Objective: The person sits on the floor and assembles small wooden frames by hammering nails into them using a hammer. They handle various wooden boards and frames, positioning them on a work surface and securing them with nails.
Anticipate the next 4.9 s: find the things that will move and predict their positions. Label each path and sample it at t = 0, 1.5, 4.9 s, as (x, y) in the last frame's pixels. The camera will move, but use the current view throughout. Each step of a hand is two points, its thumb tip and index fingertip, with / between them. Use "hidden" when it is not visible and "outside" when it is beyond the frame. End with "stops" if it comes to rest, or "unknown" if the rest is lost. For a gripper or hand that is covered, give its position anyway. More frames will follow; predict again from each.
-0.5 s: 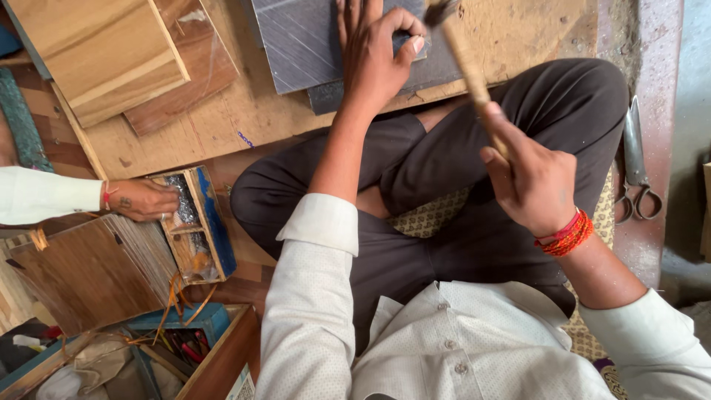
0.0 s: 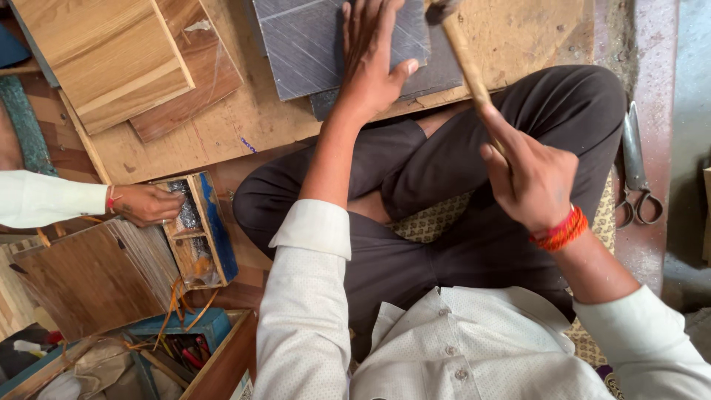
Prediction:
wooden-handled hammer: (469, 69) (453, 207) (344, 247)
grey-backed wooden frame: (317, 42) (329, 34) (375, 62)
left hand: (415, 60)/outside (421, 67)/(423, 35) (251, 241)/(247, 235)
right hand: (489, 149)/(491, 114) (475, 243)/(474, 202) (457, 99)/(461, 92)

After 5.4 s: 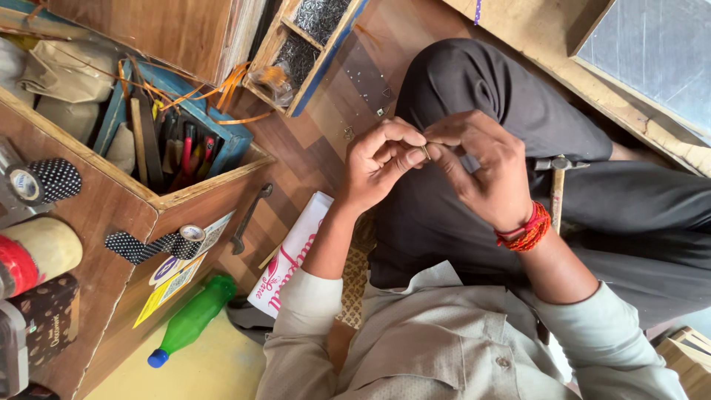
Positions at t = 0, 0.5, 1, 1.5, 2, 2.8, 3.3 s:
small metal hanger clip: (427, 151) (441, 156) (453, 147) (465, 153) (478, 153) (552, 176) (597, 190)
left hand: (420, 154)/(421, 142) (429, 159)/(429, 146) (423, 150)/(418, 142) (357, 110)/(354, 100) (361, 111)/(361, 94) (355, 100)/(351, 97) (380, 72)/(367, 65)
right hand: (429, 145)/(429, 136) (449, 154)/(446, 150) (458, 153)/(463, 149) (478, 151)/(498, 129) (486, 159)/(485, 147) (497, 179)/(509, 165) (599, 194)/(608, 181)

